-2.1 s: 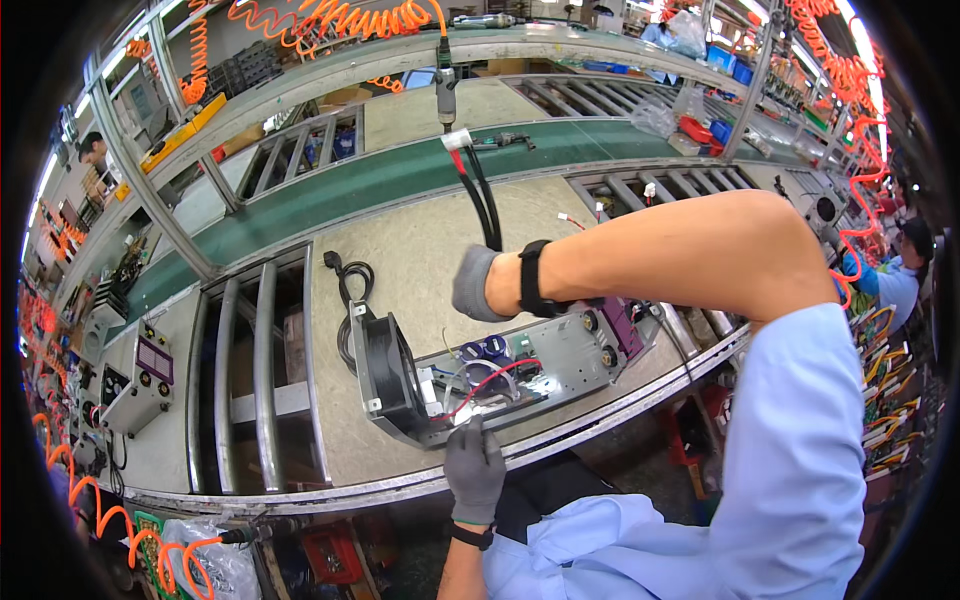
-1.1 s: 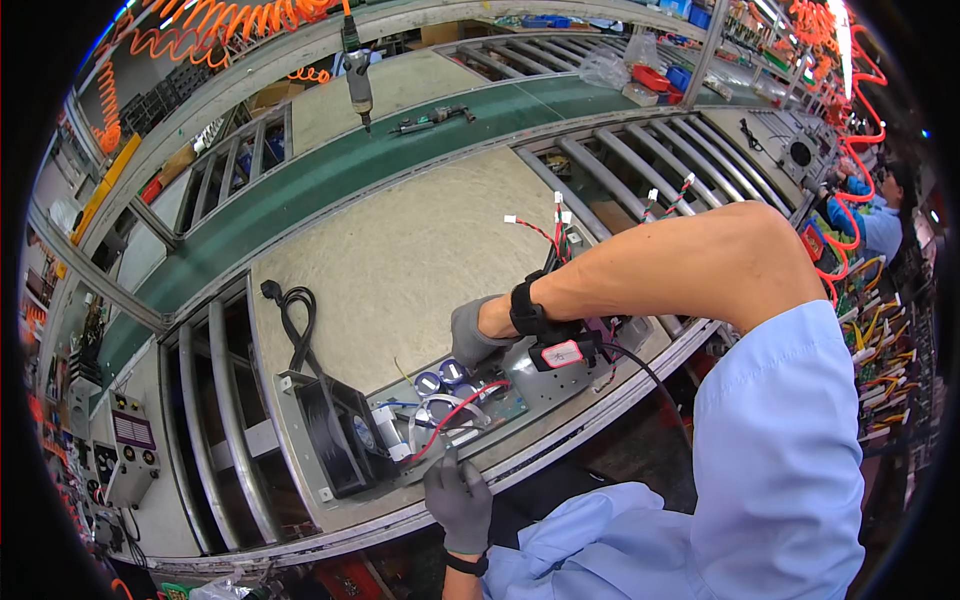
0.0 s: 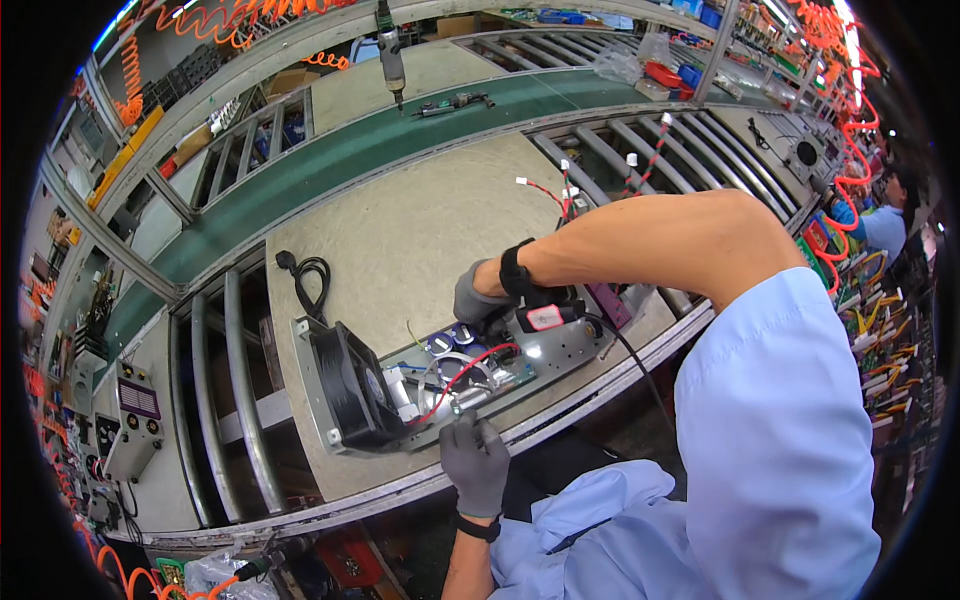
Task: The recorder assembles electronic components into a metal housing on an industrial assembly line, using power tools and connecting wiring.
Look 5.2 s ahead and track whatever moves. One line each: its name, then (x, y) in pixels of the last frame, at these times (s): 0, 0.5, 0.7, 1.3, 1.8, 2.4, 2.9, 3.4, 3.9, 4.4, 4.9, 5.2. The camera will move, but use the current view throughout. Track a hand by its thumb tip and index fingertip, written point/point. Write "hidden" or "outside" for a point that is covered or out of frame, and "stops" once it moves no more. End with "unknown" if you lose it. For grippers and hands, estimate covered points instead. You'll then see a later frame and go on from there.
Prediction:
metal housing with black fan and purple panel: (473, 372) (464, 355) (463, 367) (435, 356) (426, 332) stops
green circuit board assembly: hidden hidden hidden hidden (881, 406) (872, 398) (892, 451) (810, 468) (614, 443) (655, 485) (585, 439) (585, 438)
black sleeved cable with white connector: hidden (491, 318) (497, 311) (516, 288) stops
left hand: (480, 427)/(473, 413) (479, 422)/(471, 407) (479, 422)/(472, 408) (474, 425)/(458, 412) (497, 435)/(483, 424) (466, 429)/(449, 413) (633, 449)/(620, 430) (736, 505)/(725, 442) (647, 513)/(530, 565) (601, 515)/(603, 534) (403, 577)/(459, 469) (407, 591)/(516, 495)
right hand: (504, 320)/(497, 317) (479, 315)/(484, 298) (489, 334)/(492, 321) (496, 381)/(500, 359) (841, 399)/(849, 406) (899, 410)/(885, 417) unknown

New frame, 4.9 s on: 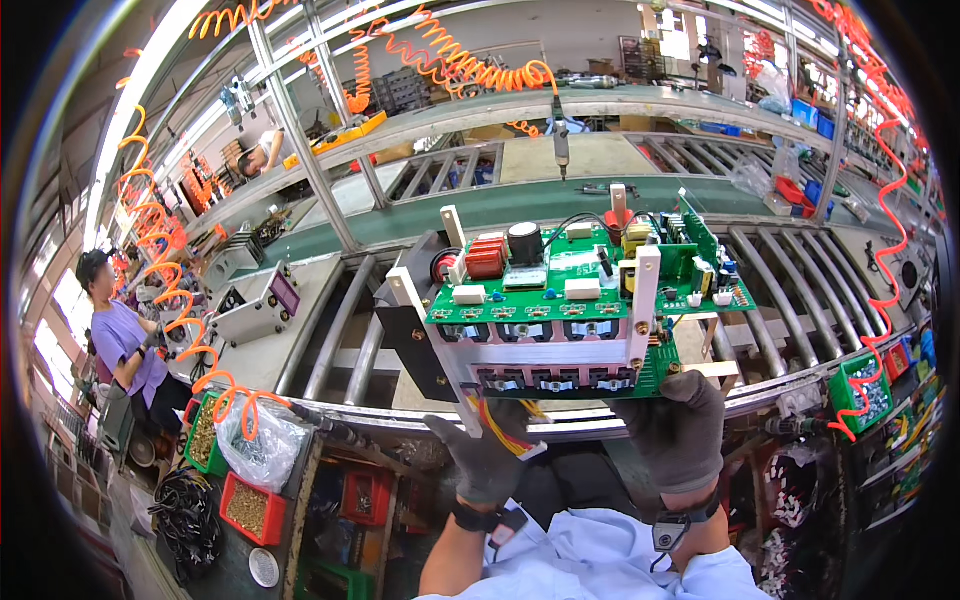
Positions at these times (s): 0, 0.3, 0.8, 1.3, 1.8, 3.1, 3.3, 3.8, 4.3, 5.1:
metal housing with black fan and purple panel: (532, 340) (532, 340) (532, 340) (532, 340) (532, 340) (570, 383) (588, 367) (591, 365) (586, 373) (571, 371)
green circuit board assembly: (562, 300) (568, 314) (540, 355) (542, 341) (451, 326) (479, 273) (487, 269) (531, 252) (562, 265) (573, 282)
red and black wires with white plugs: (643, 243) (643, 243) (643, 243) (643, 243) (643, 243) (645, 250) (645, 251) (690, 246) stops
left hand: (425, 420)/(505, 377) (421, 421)/(529, 396) (538, 411)/(517, 376) (478, 366)/(493, 347) (404, 391)/(411, 354) (426, 335)/(402, 313) (400, 330)/(421, 303) (455, 297)/(473, 292) (494, 301)/(508, 291) (528, 312)/(526, 317)
right hand: (674, 382)/(636, 345) (655, 394)/(632, 360) (585, 432)/(582, 415) (609, 414)/(602, 376) (653, 365)/(669, 302) (619, 320)/(625, 314) (631, 262)/(631, 272) (682, 248)/(664, 261) (681, 250)/(663, 261) (691, 251)/(679, 267)

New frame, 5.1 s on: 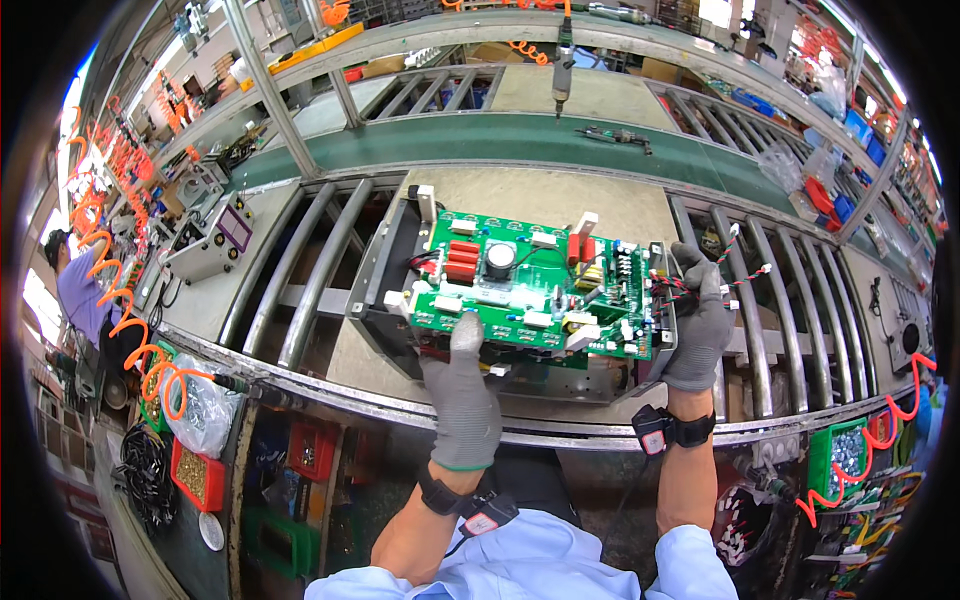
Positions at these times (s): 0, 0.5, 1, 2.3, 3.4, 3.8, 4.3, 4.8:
metal housing with black fan and purple panel: (525, 367) (519, 367) (529, 349) (520, 345) (472, 336) stops
green circuit board assembly: (533, 285) (535, 290) (547, 293) (510, 289) (476, 302) stops
red and black wires with white plugs: (720, 273) (721, 277) (721, 272) (617, 252) stops
left hand: (461, 319)/(468, 310) (478, 315)/(459, 306) (508, 315)/(474, 325) (469, 379)/(458, 374) (441, 392)/(440, 382) (423, 373)/(422, 363) (396, 366)/(395, 360) (397, 371)/(394, 367)
right hand: (712, 266)/(689, 283) (716, 267)/(693, 279) (720, 271)/(693, 278) (491, 327)/(500, 244) (547, 504)/(561, 488) (778, 539)/(787, 532) (829, 463)/(835, 455) (827, 459)/(831, 450)

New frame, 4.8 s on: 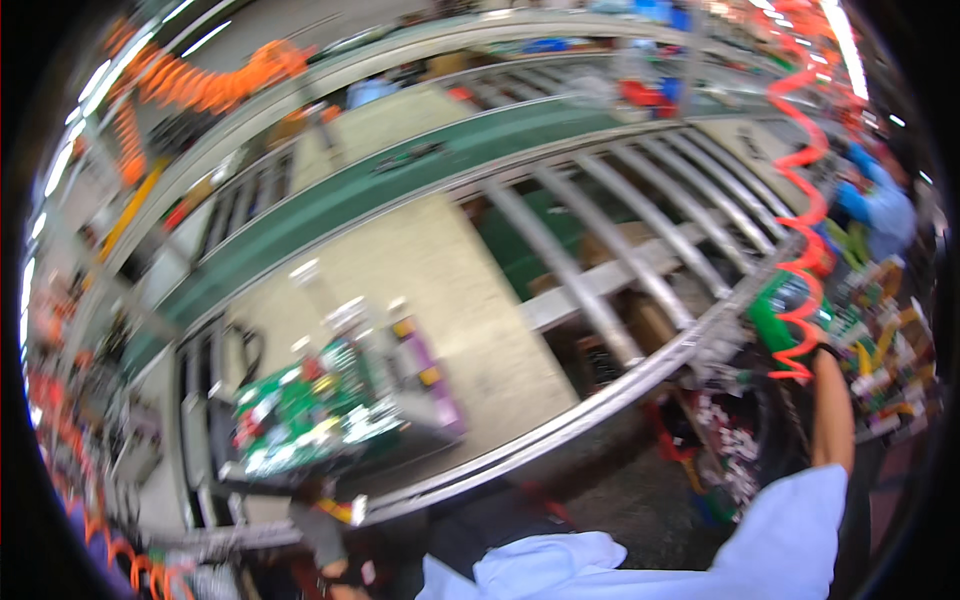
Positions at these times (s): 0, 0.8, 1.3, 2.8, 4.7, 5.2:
pneumatic ratchet wrench: (231, 559) (231, 559) (240, 556) (387, 549) (374, 530) (379, 518)
left hand: (320, 485)/(316, 482) (285, 546)/(291, 537) (246, 549)/(245, 542) (398, 554)/(417, 528) (437, 527)/(435, 511) (446, 511)/(441, 494)
right hand: (779, 318)/(777, 307) (746, 304)/(742, 287) (571, 372)/(556, 361) (521, 410)/(522, 399) (451, 400)/(479, 369) (459, 393)/(469, 376)

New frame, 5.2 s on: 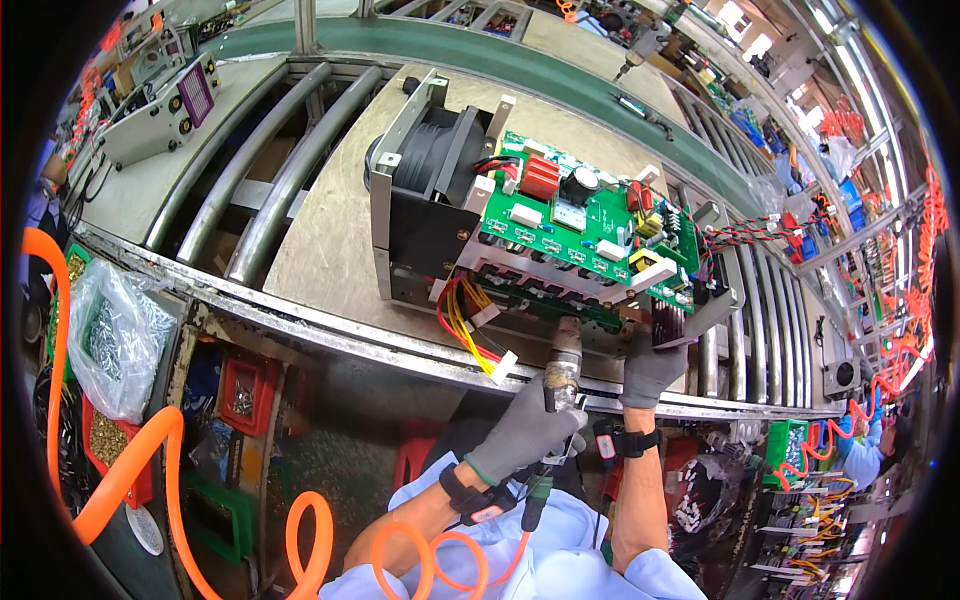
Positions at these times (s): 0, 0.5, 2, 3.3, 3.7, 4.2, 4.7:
metal housing with black fan and purple panel: (533, 277) (533, 279) (529, 275) (533, 272) (534, 278) (547, 270) (562, 256)
pneumatic ratchet wrench: (559, 390) (566, 390) (538, 431) (589, 403) (588, 399) (596, 399) (605, 391)
left hand: (582, 418)/(573, 398) (590, 412)/(579, 397) (555, 458)/(549, 436) (610, 361)/(609, 373) (608, 358)/(608, 369) (617, 355)/(617, 365) (623, 353)/(622, 364)
right hand: (643, 321)/(660, 314) (642, 321)/(658, 314) (621, 366)/(608, 369) (613, 357)/(626, 345) (617, 356)/(629, 348) (624, 355)/(637, 337) (619, 349)/(648, 311)

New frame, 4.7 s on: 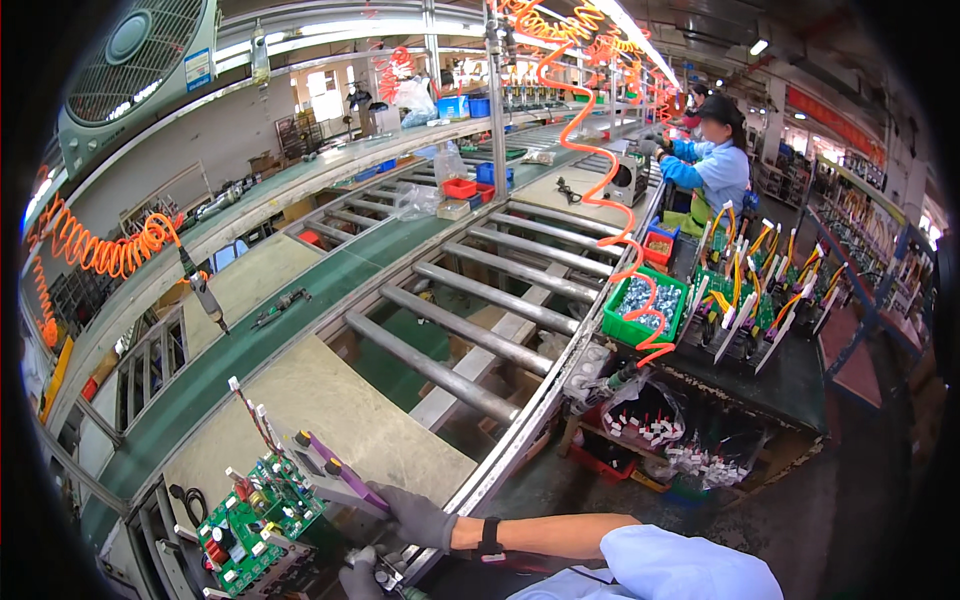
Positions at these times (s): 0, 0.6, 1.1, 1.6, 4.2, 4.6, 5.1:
metal housing with black fan and purple panel: (293, 532) (324, 509) (555, 270) stops
pneumatic ratchet wrench: (387, 577) outside outside outside hidden hidden hidden
beige work pallet: (300, 412) (300, 412) (300, 412) (252, 450) (480, 283) stops
left hand: (364, 550)/(377, 551) outside outside outside unknown
right hand: (387, 525)/(370, 484) (407, 456)/(403, 441) (437, 557)/(418, 546) outside/(352, 599) (456, 481)/(456, 459) (452, 476)/(457, 450) (367, 521)/(368, 496)

